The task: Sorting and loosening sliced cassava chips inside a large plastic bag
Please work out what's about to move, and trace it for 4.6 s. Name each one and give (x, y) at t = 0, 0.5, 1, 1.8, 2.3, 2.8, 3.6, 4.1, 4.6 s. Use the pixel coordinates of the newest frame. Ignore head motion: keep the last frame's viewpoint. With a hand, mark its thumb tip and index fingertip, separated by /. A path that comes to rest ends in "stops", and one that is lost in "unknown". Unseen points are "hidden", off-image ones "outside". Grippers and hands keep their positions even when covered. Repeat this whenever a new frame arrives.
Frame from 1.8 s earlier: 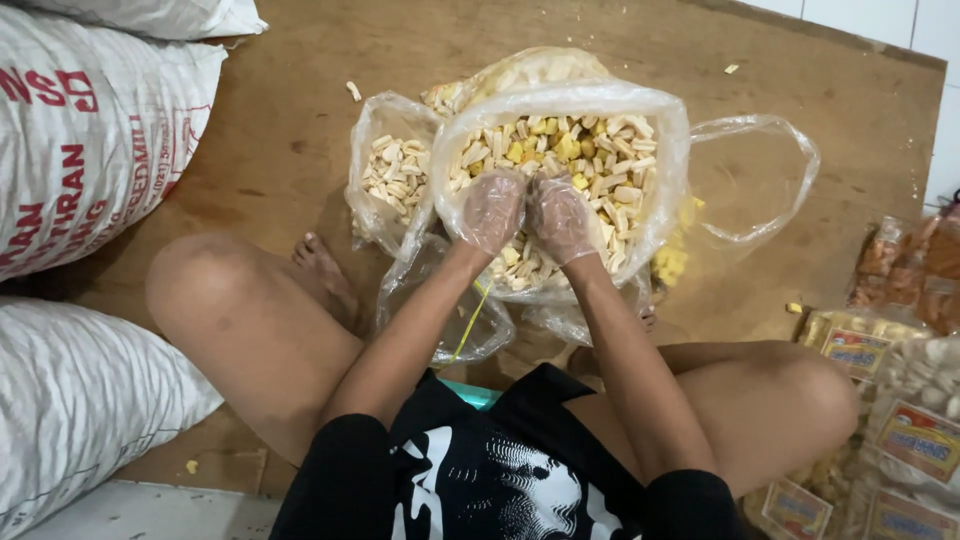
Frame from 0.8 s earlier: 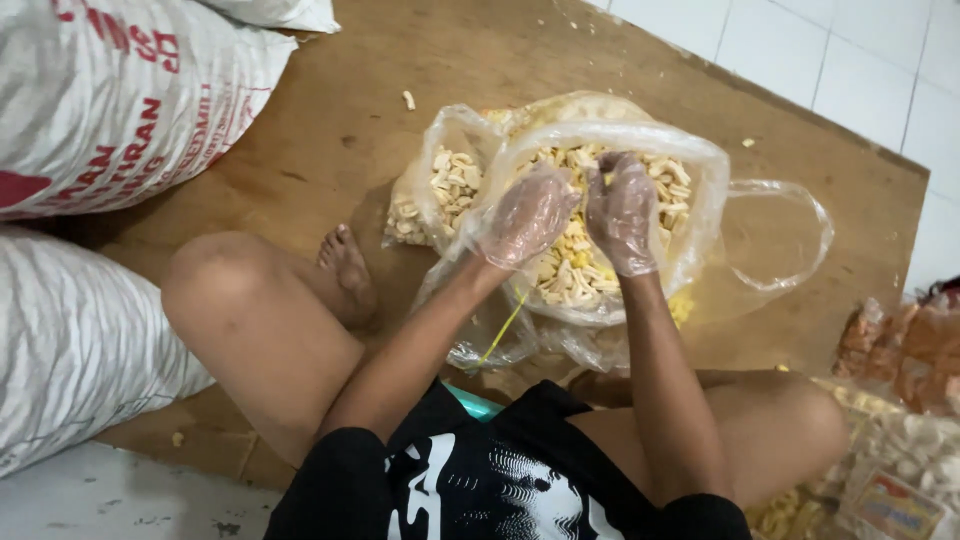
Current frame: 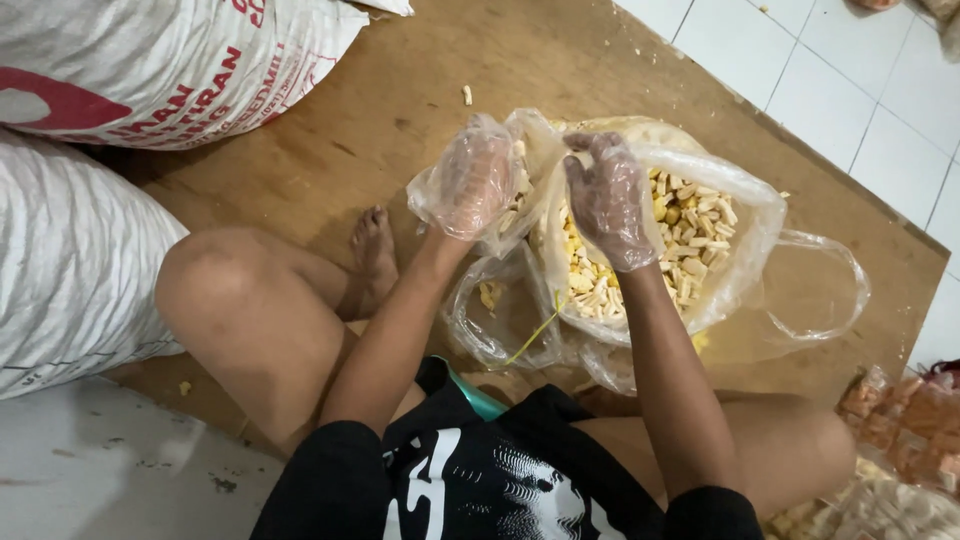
left hand: (533, 175)/(542, 178) (547, 184)/(563, 186) (581, 214)/(594, 207) (573, 214)/(568, 218) (574, 216)/(594, 219) (613, 227)/(618, 224) (597, 182)/(595, 176) (594, 181)/(597, 174) (605, 217)/(608, 223)
right hand: (566, 162)/(564, 144) (603, 189)/(603, 176) (611, 248)/(613, 236) (596, 261)/(605, 254) (603, 243)/(617, 232) (627, 232)/(631, 221) (565, 172)/(577, 148) (655, 189)/(659, 177) (597, 256)/(604, 238)

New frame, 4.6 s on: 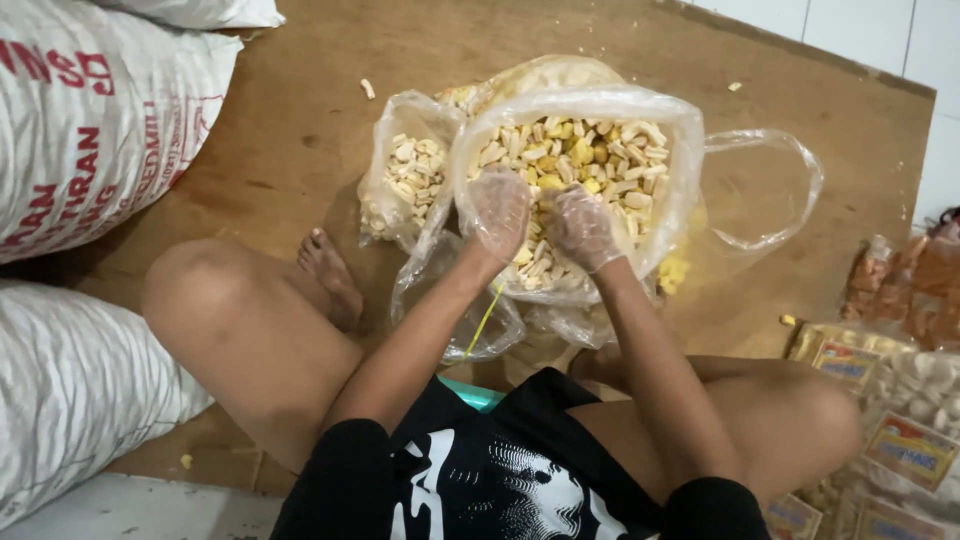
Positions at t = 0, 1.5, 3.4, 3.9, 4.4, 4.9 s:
handful of yellow cassava chips: hidden hidden hidden hidden (605, 165) (813, 182)
left hand: (519, 186)/(526, 190) (779, 183)/(808, 152) (555, 189)/(552, 185) (583, 173)/(582, 196) (604, 187)/(592, 173) (828, 196)/(802, 172)
right hand: (545, 216)/(548, 194) (768, 203)/(778, 201) (601, 187)/(605, 194) (596, 197)/(598, 198) (651, 180)/(648, 187) (894, 197)/(912, 171)

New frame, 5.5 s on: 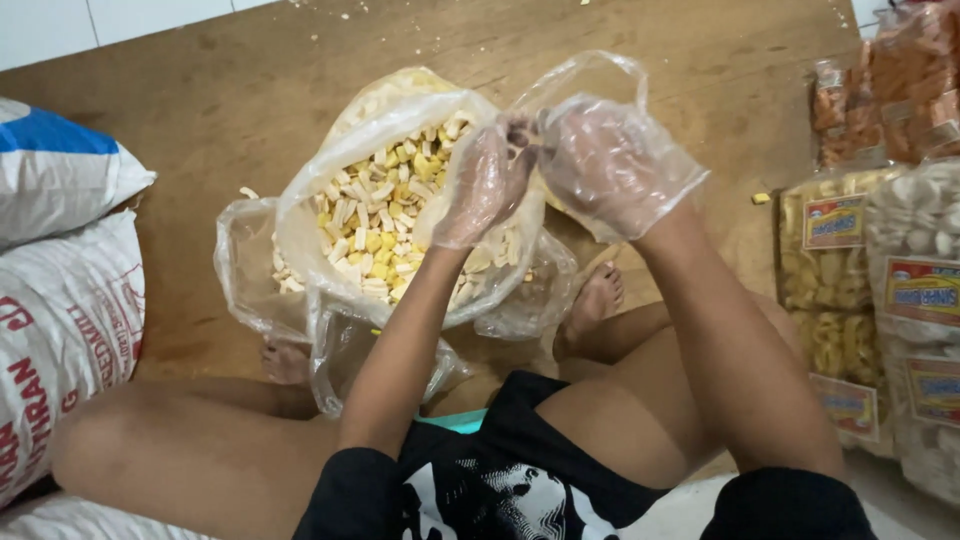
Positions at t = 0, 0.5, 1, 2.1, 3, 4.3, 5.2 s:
left hand: (541, 152)/(531, 128) (460, 242)/(449, 224) (451, 248)/(454, 251) (306, 230)/(308, 223) (152, 286)/(149, 280) (360, 233)/(359, 233) (375, 232)/(381, 240)
right hand: (562, 161)/(536, 141) (486, 218)/(499, 226) (472, 220)/(484, 221) (302, 205)/(309, 199) (199, 260)/(173, 250) (380, 246)/(376, 226) (364, 244)/(362, 229)

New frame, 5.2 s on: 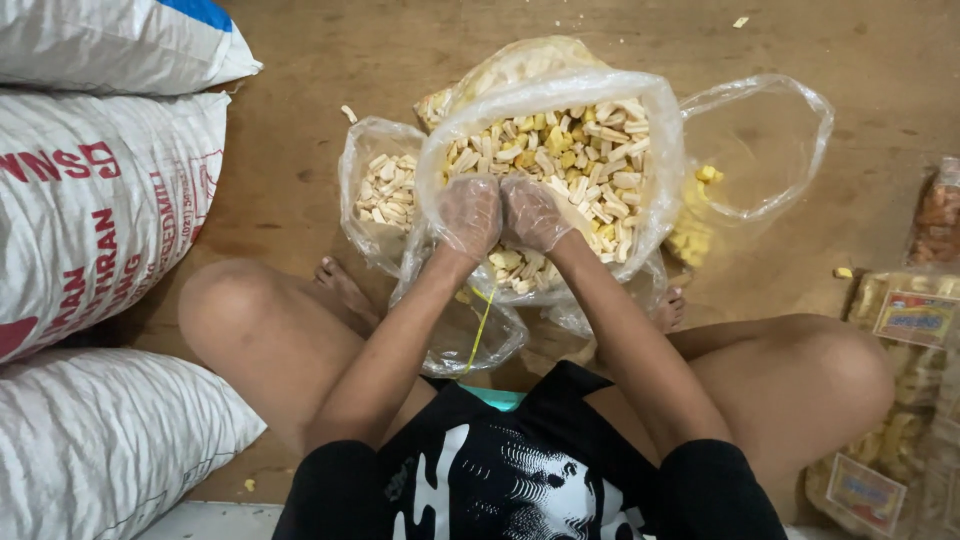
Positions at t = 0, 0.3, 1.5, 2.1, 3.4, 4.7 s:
left hand: (491, 199)/(492, 208) (497, 197)/(497, 205) (781, 131)/(786, 107) (742, 132)/(746, 114) (543, 192)/(543, 193) (394, 176)/(395, 149)
right hand: (490, 207)/(489, 192) (496, 201)/(498, 189) (775, 162)/(784, 170) (754, 174)/(761, 182) (567, 185)/(579, 190) (417, 168)/(414, 144)

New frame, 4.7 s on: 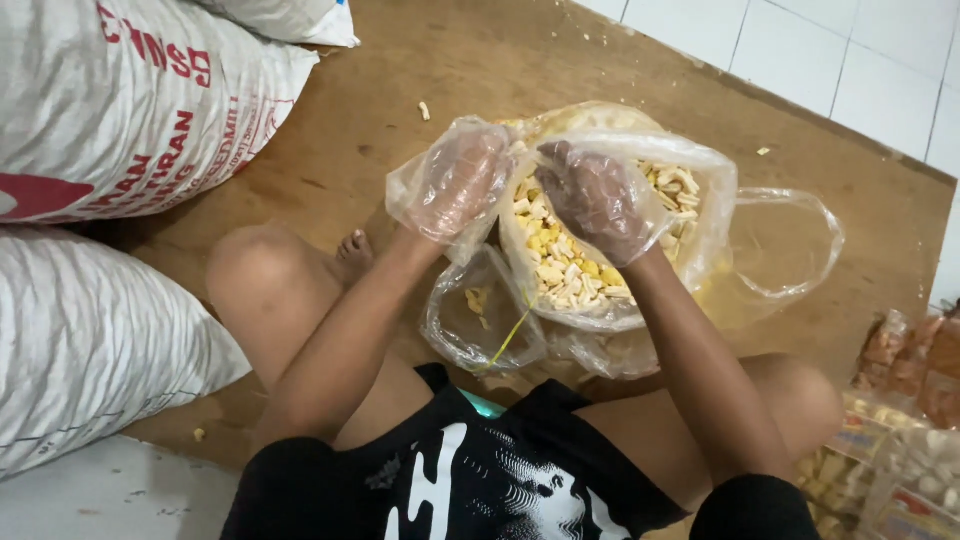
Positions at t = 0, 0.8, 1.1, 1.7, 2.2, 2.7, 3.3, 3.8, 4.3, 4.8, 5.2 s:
handful of yellow cassava chips: hidden hidden hidden hidden hidden hidden hidden hidden (741, 219) (823, 248) hidden
left hand: (514, 174)/(525, 153) (408, 231)/(415, 225) (433, 229)/(439, 226) (541, 212)/(543, 219) (543, 214)/(543, 224) (535, 233)/(537, 241) (559, 226)/(559, 224) (599, 213)/(595, 214) (733, 226)/(740, 209) (824, 249)/(827, 234) (781, 244)/(797, 222)
right hand: (543, 173)/(545, 154) (477, 152)/(479, 138) (511, 151)/(509, 137) (586, 204)/(587, 199) (550, 233)/(557, 239) (556, 235)/(559, 231) (551, 234)/(553, 228) (579, 222)/(587, 219) (747, 252)/(741, 251) (827, 273)/(815, 277) (821, 266)/(808, 274)

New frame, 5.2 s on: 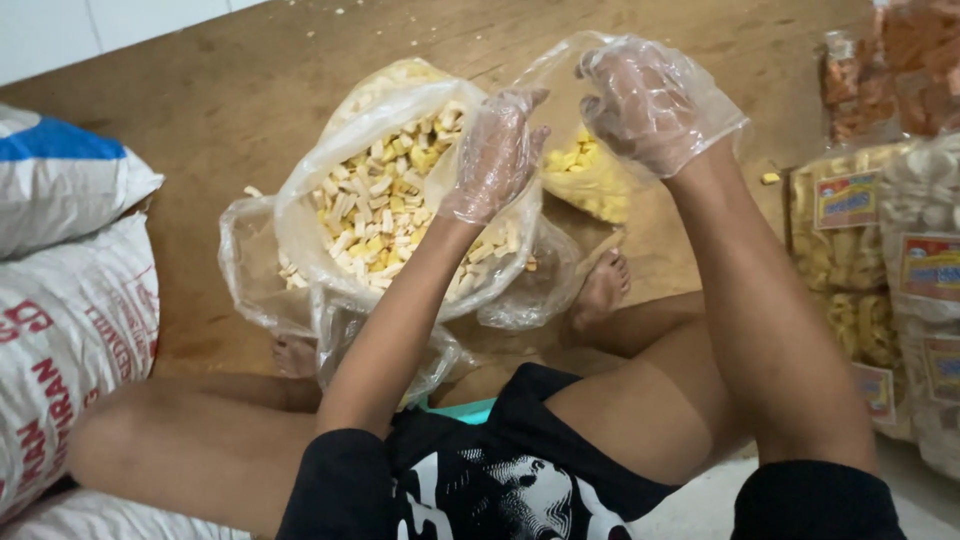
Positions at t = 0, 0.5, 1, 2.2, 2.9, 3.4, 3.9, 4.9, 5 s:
handful of yellow cassava chips: hidden hidden hidden (502, 114) (595, 107) hidden hidden hidden hidden
left hand: (542, 129)/(543, 94) (440, 205)/(442, 204) (442, 257)/(440, 260) (470, 140)/(465, 125) (564, 111)/(556, 81) (396, 182)/(396, 172) (374, 207)/(359, 210) (347, 190)/(347, 194) (352, 198)/(347, 196)
right hand: (604, 117)/(601, 132) (517, 167)/(537, 162) (452, 245)/(468, 247) (514, 114)/(507, 99) (609, 110)/(611, 71) (508, 150)/(495, 130) (449, 170)/(462, 187) (436, 185)/(444, 188) (436, 181)/(443, 186)

